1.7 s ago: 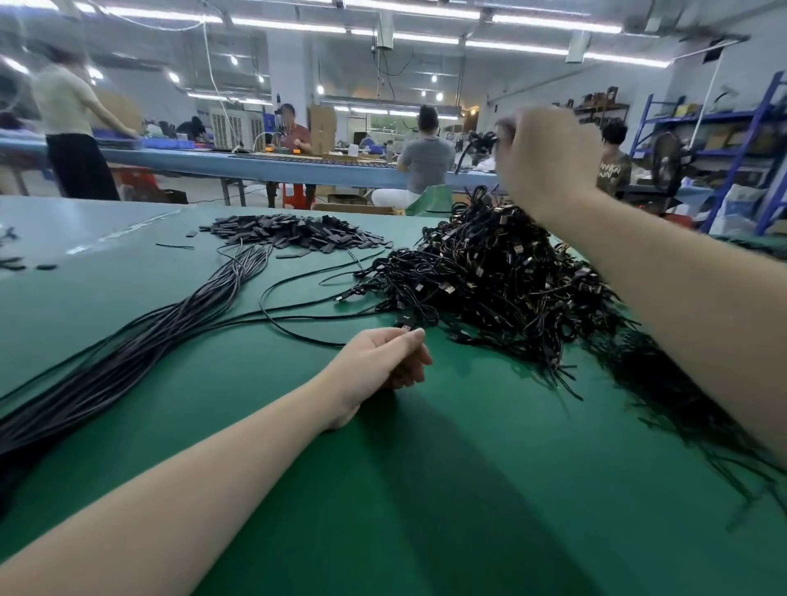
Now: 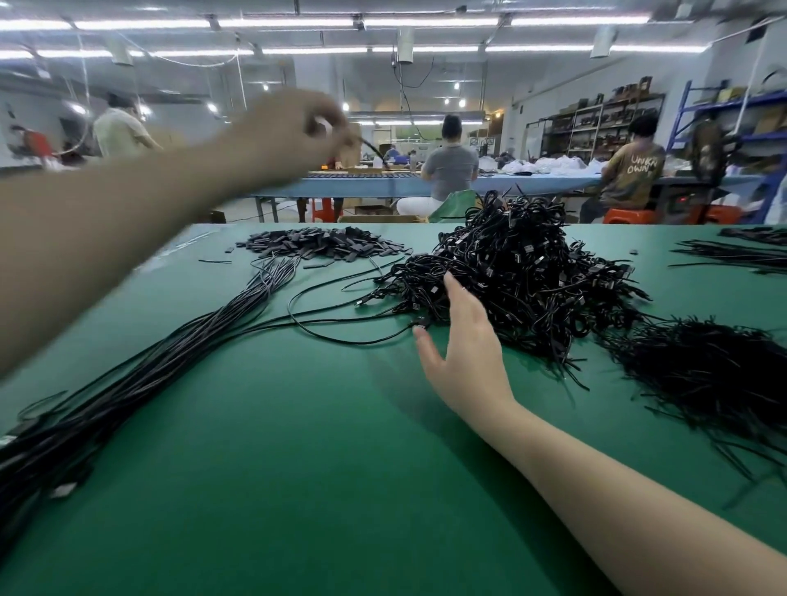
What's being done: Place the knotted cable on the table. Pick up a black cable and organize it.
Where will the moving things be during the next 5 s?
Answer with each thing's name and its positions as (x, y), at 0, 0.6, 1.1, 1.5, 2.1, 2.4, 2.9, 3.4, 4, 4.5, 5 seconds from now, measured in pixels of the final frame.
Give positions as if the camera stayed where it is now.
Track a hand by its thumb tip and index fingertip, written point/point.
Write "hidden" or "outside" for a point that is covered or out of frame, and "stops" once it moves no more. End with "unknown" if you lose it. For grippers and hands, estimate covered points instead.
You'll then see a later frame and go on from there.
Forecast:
black USB cable: (366, 145) (471, 276) (376, 254) (370, 298) (397, 306) (330, 220) (372, 223) (399, 249) (415, 277) (429, 276) (436, 276)
left hand: (354, 120)/(351, 132) (396, 287)/(402, 278) (314, 197)/(328, 209) (327, 204)/(342, 205) (418, 276)/(432, 319) (323, 159)/(344, 166) (363, 158)/(398, 167) (409, 204)/(440, 230) (433, 228)/(436, 249) (439, 231)/(450, 252) (447, 251)/(464, 273)
right hand: (418, 324)/(447, 271) (559, 275)/(539, 295) (440, 314)/(440, 339) (429, 326)/(432, 349) (459, 272)/(461, 312) (386, 340)/(382, 368) (403, 303)/(386, 322) (412, 262)/(400, 288) (422, 273)/(422, 287) (438, 268)/(424, 286) (432, 287)/(437, 317)

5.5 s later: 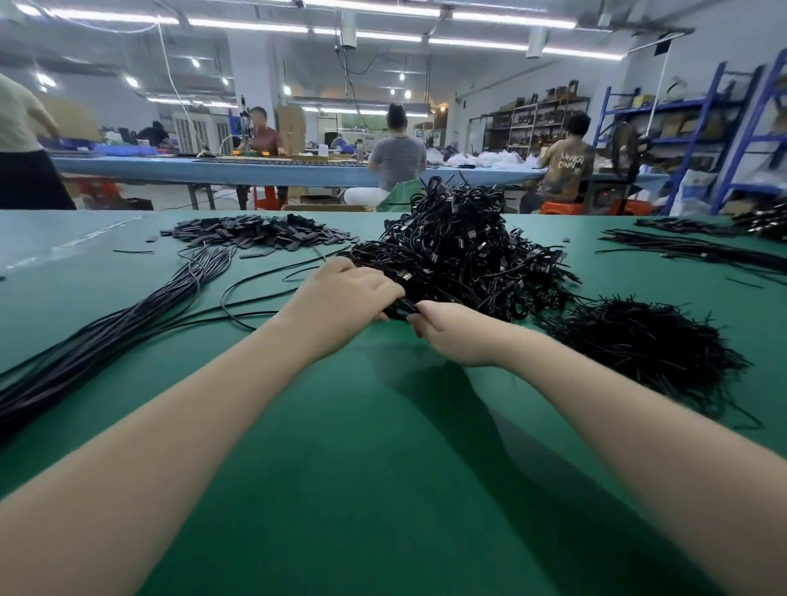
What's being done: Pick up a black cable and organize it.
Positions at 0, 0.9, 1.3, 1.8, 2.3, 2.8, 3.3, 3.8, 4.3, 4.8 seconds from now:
black USB cable: (398, 308) (387, 324) (376, 315) (386, 333) (396, 310) (359, 297) (365, 299) (371, 319) (378, 322) (364, 327)
black twist tie: hidden hidden hidden (379, 330) (399, 331) (364, 314) (367, 313) (375, 312) (380, 308) (371, 315)
left hand: (387, 308)/(401, 283) (379, 335)/(361, 357) (375, 326)/(370, 350) (390, 340)/(372, 351) (390, 324)/(373, 346) (355, 305)/(359, 309) (358, 306)/(360, 313) (349, 300)/(369, 324) (353, 308)/(384, 299) (364, 331)/(378, 305)
right hand: (406, 314)/(420, 333) (587, 324)/(603, 323) (515, 268)/(522, 277) (369, 303)/(375, 304) (401, 311)/(394, 318) (366, 309)/(365, 319) (369, 315)/(368, 320) (385, 312)/(383, 313) (392, 309)/(392, 313) (380, 319)/(378, 321)

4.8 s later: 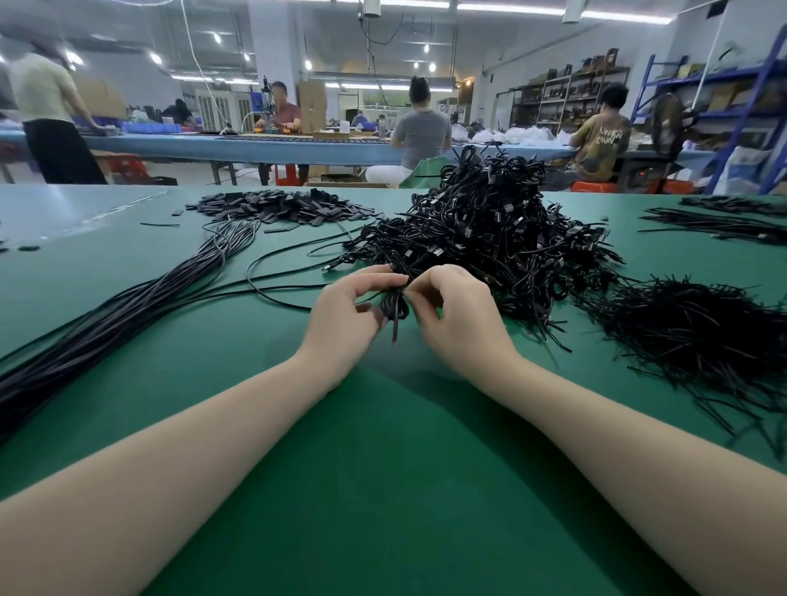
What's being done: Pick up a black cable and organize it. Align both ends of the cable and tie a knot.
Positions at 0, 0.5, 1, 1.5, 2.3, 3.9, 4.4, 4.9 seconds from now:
black USB cable: hidden hidden hidden hidden hidden hidden (56, 353) (340, 145)
left hand: (394, 306)/(410, 277) (377, 287)/(396, 269) (385, 302)/(413, 268) (397, 278)/(384, 271) (392, 277)/(382, 260) (259, 291)/(267, 267) (60, 343)/(21, 349) (334, 127)/(312, 141)
right hand: (412, 294)/(410, 296) (423, 280)/(423, 284) (424, 282)/(416, 279) (420, 288)/(414, 288) (418, 292)/(414, 291) (396, 325)/(407, 325) (400, 325)/(403, 320) (401, 287)/(422, 242)

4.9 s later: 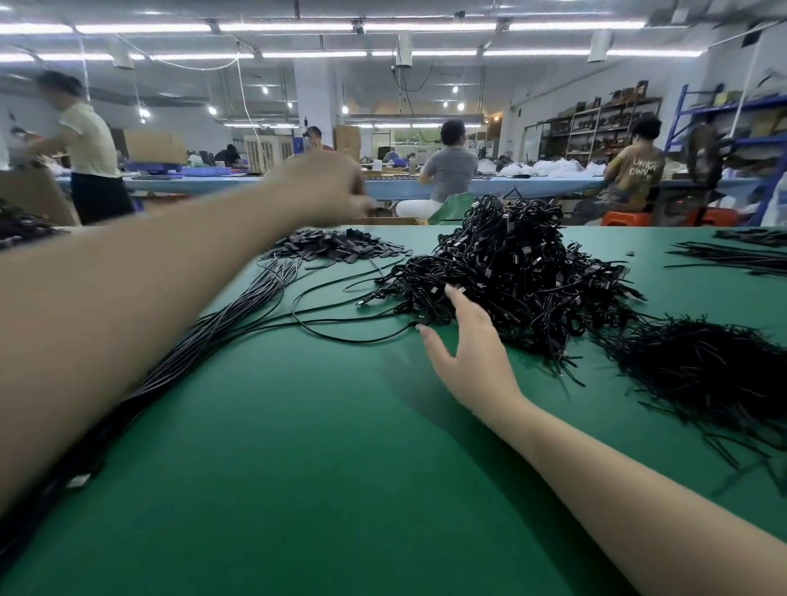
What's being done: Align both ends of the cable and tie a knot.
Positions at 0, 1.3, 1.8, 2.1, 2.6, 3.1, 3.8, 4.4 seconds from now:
black USB cable: (375, 206) (430, 278) (368, 295) (377, 274) (406, 245) (415, 233) (429, 233) (433, 251)
left hand: (371, 193)/(352, 203) (401, 207)/(417, 229) (377, 195)/(378, 203) (383, 183)/(411, 191) (381, 186)/(400, 208) (424, 203)/(445, 235) (427, 192)/(459, 207) (446, 197)/(475, 220)
right hand: (425, 324)/(444, 284) (416, 274)/(417, 292) (418, 364)/(417, 383) (423, 358)/(421, 382) (427, 281)/(411, 308) (462, 226)/(449, 253) (439, 258)/(419, 271) (452, 249)/(443, 263)

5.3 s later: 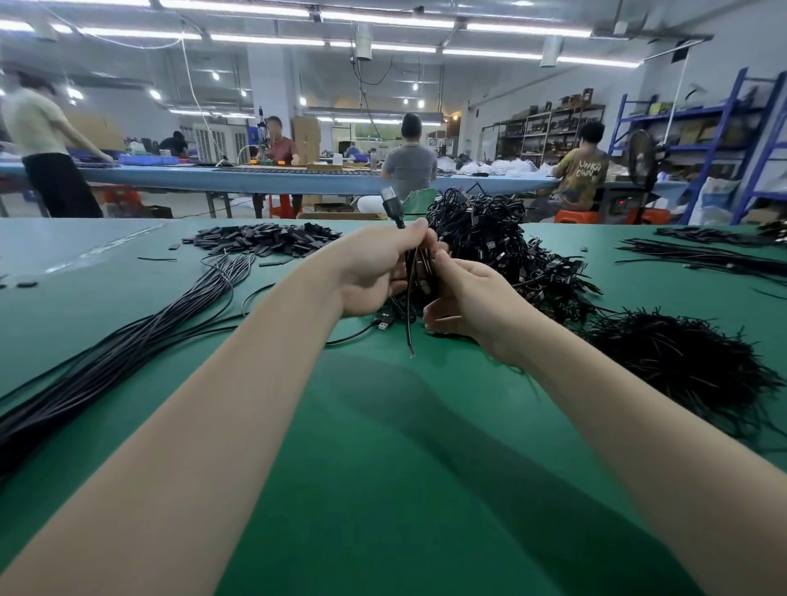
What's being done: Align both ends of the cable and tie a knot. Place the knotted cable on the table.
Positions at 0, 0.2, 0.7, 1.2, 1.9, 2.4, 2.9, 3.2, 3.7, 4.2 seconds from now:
black USB cable: (416, 268) (416, 271) (433, 288) (423, 331) (392, 320) (389, 316) (391, 318) (396, 328) (455, 363) (388, 311)
black twist tie: hidden hidden hidden hidden hidden hidden hidden (406, 326) (476, 348) (400, 325)
left hand: (427, 224)/(444, 246) (432, 227)/(443, 247) (434, 261)/(458, 282) (398, 331)/(419, 313) (378, 326)/(365, 344) (378, 326)/(360, 353) (383, 331)/(370, 355) (396, 341)/(377, 357) (441, 367)/(418, 368) (390, 314)/(393, 319)
right hand: (427, 248)/(416, 276) (403, 262)/(399, 290) (427, 304)/(426, 321) (416, 336)/(425, 348) (475, 263)/(491, 274) (661, 335)/(686, 334) (512, 288)/(528, 301) (408, 316)/(418, 322) (454, 336)/(455, 339) (402, 321)/(400, 330)

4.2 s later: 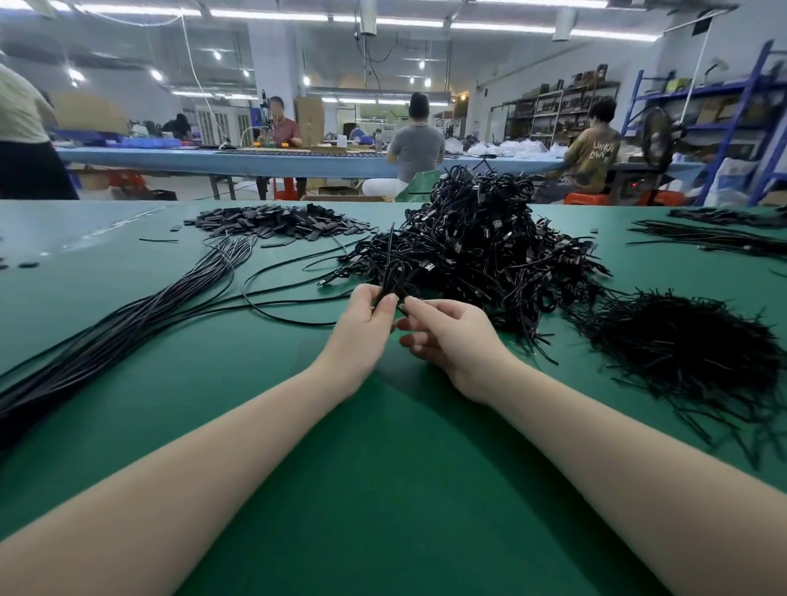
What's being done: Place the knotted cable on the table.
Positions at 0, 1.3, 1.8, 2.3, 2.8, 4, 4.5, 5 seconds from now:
black USB cable: (389, 290) (401, 318) (406, 310) (411, 316) (410, 307) (401, 312) (404, 305) (356, 321)
black twist tie: (401, 305) (410, 307) (423, 307) (416, 310) (422, 308) (404, 300) (415, 299) hidden
left hand: (391, 293)/(394, 298) (402, 291)/(408, 324) (395, 297)/(429, 305) (393, 311)/(413, 294) (414, 316)/(412, 297) (395, 297)/(399, 290) (410, 309)/(410, 305) (400, 308)/(410, 300)
right hand: (403, 300)/(402, 309) (420, 313)/(414, 315) (425, 309)/(419, 313) (421, 314)/(415, 316) (424, 312)/(412, 313) (425, 310)/(412, 300) (426, 299)/(417, 297) (412, 303)/(396, 304)

